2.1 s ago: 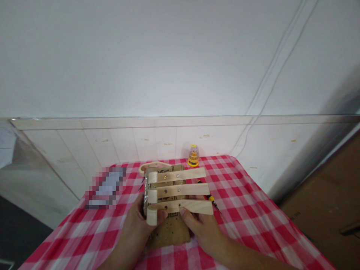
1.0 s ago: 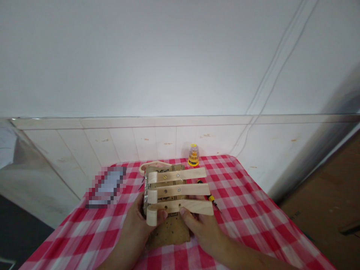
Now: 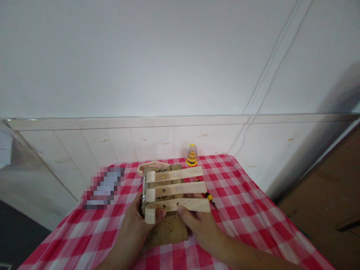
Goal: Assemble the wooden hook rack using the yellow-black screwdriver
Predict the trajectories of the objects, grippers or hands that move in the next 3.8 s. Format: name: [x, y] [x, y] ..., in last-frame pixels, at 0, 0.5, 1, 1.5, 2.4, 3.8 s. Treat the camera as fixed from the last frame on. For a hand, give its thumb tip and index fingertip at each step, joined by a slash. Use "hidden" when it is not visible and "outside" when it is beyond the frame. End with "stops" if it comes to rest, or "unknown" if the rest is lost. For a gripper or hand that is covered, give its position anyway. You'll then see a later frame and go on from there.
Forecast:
cardboard base with two wooden hooks attached: [165, 200] [165, 199] [165, 199] [165, 199] [166, 199] [170, 215]
wooden hook with two holes: [178, 205] [177, 204] [177, 203] [177, 203] [178, 204] [180, 217]
left hand: [166, 207]/[157, 192] [166, 208]/[157, 192] [166, 207]/[158, 192] [165, 207]/[157, 191] [166, 205]/[157, 190] [167, 218]/[167, 214]
right hand: [179, 202]/[175, 184] [178, 203]/[174, 183] [176, 202]/[172, 185] [177, 203]/[172, 184] [178, 201]/[175, 182] [181, 220]/[175, 198]

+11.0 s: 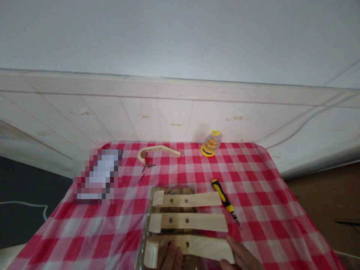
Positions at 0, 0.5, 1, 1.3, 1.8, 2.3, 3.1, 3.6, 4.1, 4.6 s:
wooden hook with two holes: hidden hidden [187, 244] [187, 244] [187, 248] [186, 244] [187, 247] [187, 247] [186, 244] [188, 252]

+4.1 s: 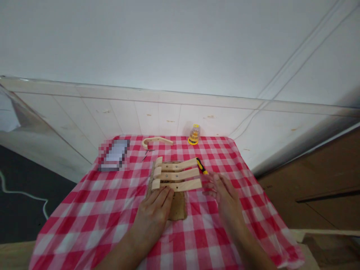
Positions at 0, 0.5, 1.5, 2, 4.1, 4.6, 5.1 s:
right hand: [213, 175]/[208, 174] [202, 184]/[201, 177] [200, 188]/[200, 173] [197, 187]/[195, 173] unknown

